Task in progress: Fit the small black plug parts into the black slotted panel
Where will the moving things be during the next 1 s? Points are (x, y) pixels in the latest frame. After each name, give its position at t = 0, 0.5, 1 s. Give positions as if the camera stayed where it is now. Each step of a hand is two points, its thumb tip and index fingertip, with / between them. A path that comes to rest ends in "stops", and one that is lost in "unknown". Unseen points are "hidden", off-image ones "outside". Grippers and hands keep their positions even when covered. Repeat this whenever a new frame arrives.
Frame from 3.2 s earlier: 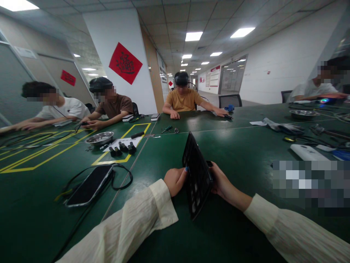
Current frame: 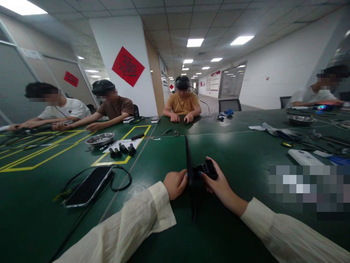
black slotted panel: (191, 178) (182, 185) (189, 186)
right hand: (200, 172)/(206, 159) (197, 179)/(203, 159) (201, 178)/(204, 158)

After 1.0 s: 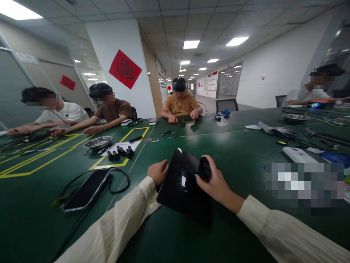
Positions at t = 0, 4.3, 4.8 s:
black slotted panel: (186, 186) (253, 146) (248, 146)
small black plug part: (203, 169) (255, 130) (250, 132)
left hand: (167, 164)/(167, 168) (196, 230)/(181, 228) (180, 187)/(174, 196)
right hand: (197, 177)/(200, 158) (256, 140)/(256, 137) unknown

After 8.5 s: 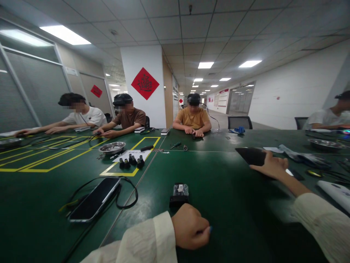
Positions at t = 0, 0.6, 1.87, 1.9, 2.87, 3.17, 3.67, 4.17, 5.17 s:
black slotted panel: (261, 160) (212, 189) (209, 202) stops
left hand: (208, 232)/(198, 235) (208, 232)/(200, 236) (210, 235)/(197, 239) (210, 235)/(197, 239) (210, 235)/(198, 238) (210, 235)/(199, 238) (210, 235)/(199, 239) outside/(220, 234) (216, 245)/(221, 229)
right hand: (247, 164)/(259, 152) (205, 208)/(208, 183) unknown

